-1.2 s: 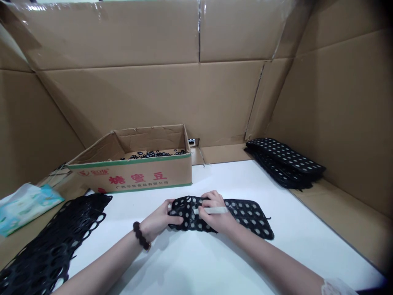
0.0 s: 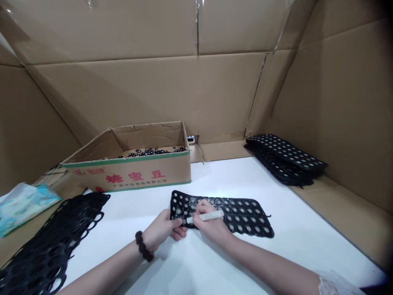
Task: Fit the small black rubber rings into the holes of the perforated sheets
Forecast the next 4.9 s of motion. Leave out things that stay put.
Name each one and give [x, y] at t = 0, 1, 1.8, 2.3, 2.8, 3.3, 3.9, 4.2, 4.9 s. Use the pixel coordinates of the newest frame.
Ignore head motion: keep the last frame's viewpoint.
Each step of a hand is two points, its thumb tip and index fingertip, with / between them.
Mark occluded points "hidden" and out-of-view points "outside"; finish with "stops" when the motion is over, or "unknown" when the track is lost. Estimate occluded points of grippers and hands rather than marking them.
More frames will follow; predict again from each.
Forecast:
black perforated rubber sheet: [221, 215] [222, 215] [222, 215] [217, 217] [218, 223] [218, 225] [217, 224] [216, 225] [217, 222]
white pen-like tool: [205, 217] [206, 214] [204, 221] [212, 204] [209, 207] [213, 206] [214, 207] [214, 204] [213, 207]
left hand: [187, 219]/[186, 224] [184, 215]/[186, 221] [187, 222]/[182, 232] [175, 204]/[168, 213] [185, 209]/[192, 205] [185, 206]/[191, 207] [189, 208]/[190, 212] [189, 207]/[191, 211] [188, 204]/[187, 208]
right hand: [196, 213]/[201, 221] [196, 210]/[202, 219] [193, 218]/[196, 221] [202, 201]/[205, 206] [200, 204]/[203, 209] [201, 205]/[206, 209] [201, 205]/[206, 208] [201, 204]/[206, 208] [199, 200]/[203, 206]

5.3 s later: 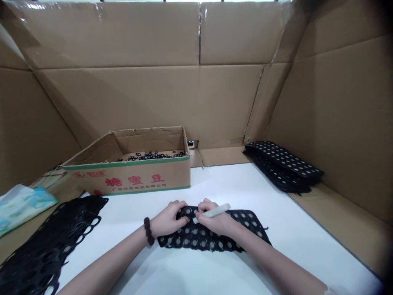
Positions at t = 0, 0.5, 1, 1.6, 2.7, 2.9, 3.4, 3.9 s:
black perforated rubber sheet: [215, 229] [213, 230] [214, 229] [216, 222] [212, 223] [212, 223] [212, 222] [212, 217]
white pen-like tool: [212, 213] [213, 209] [212, 217] [212, 210] [209, 224] [210, 224] [208, 225] [206, 219]
left hand: [187, 218]/[188, 216] [188, 218]/[186, 222] [187, 217]/[185, 220] [190, 211]/[190, 215] [184, 229]/[181, 228] [185, 229]/[180, 227] [186, 226]/[182, 228] [186, 218]/[188, 217]
right hand: [198, 214]/[204, 219] [199, 211]/[206, 219] [197, 213]/[204, 218] [198, 206]/[204, 214] [193, 222]/[198, 229] [192, 221]/[201, 229] [192, 221]/[199, 228] [193, 211]/[197, 217]

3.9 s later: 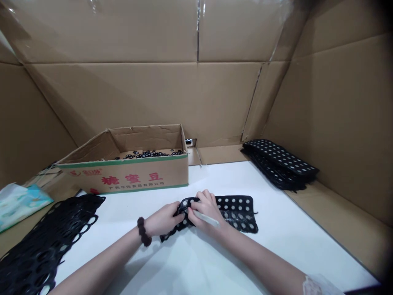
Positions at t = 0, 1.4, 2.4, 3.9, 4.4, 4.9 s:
white pen-like tool: [204, 217] [209, 221] [221, 212] [232, 196] stops
left hand: [185, 216]/[186, 215] [182, 225]/[181, 226] [180, 205]/[178, 199] [177, 202]/[178, 199] [178, 203]/[179, 199] [174, 201]/[179, 200]
right hand: [191, 209]/[196, 215] [190, 217]/[199, 230] [204, 198]/[206, 204] unknown

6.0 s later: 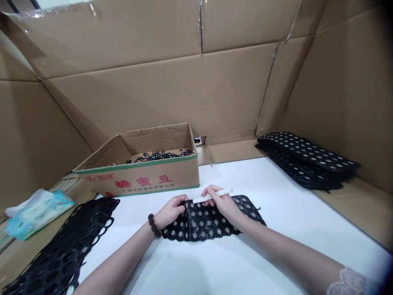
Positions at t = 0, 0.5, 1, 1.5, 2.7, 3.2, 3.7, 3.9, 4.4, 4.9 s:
white pen-like tool: [212, 195] [213, 202] [217, 201] [216, 205] [217, 203] [216, 206] [218, 208] [217, 211] [210, 217] [209, 212]
left hand: [186, 209]/[187, 208] [189, 206]/[189, 208] [191, 208]/[192, 211] [191, 206]/[189, 213] [195, 207]/[193, 212] [196, 211]/[194, 212] [198, 219]/[195, 217] [197, 217]/[193, 218] [196, 215]/[193, 216] [196, 215]/[196, 215]
right hand: [208, 188]/[203, 196] [207, 197]/[205, 214] [211, 198]/[213, 213] [208, 201]/[211, 217] [204, 202]/[210, 210] [205, 201]/[210, 212] [207, 208]/[212, 218] [206, 209]/[211, 219] [201, 211]/[205, 218] [201, 208]/[204, 215]

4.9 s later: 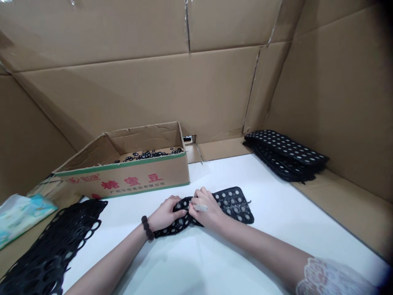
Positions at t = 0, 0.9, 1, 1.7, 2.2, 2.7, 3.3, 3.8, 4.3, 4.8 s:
white pen-like tool: [198, 207] [206, 207] [206, 207] [208, 208] [209, 206] [205, 208] [206, 212] [209, 203] [210, 203] [205, 209]
left hand: [186, 211]/[186, 211] [187, 210]/[185, 211] [186, 208]/[185, 208] [189, 218]/[185, 215] [188, 218]/[184, 215] [186, 217]/[186, 214] stops
right hand: [190, 204]/[194, 211] [195, 209]/[201, 217] stops

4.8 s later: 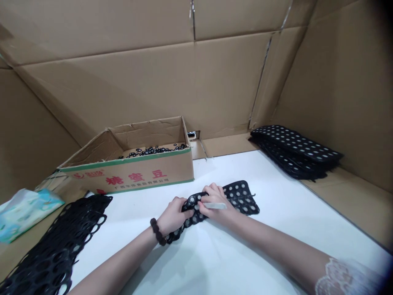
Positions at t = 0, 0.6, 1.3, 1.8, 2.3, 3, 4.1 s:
white pen-like tool: [211, 206] [211, 199] [206, 190] [205, 192] [206, 192] [204, 191] [206, 189]
left hand: [192, 211]/[191, 214] [191, 210]/[190, 189] [192, 212]/[186, 213] stops
right hand: [200, 203]/[207, 211] [201, 198]/[204, 198] [201, 193]/[203, 191] [200, 198]/[201, 192] [201, 194]/[201, 193] [200, 198]/[200, 195] [202, 192]/[203, 190]

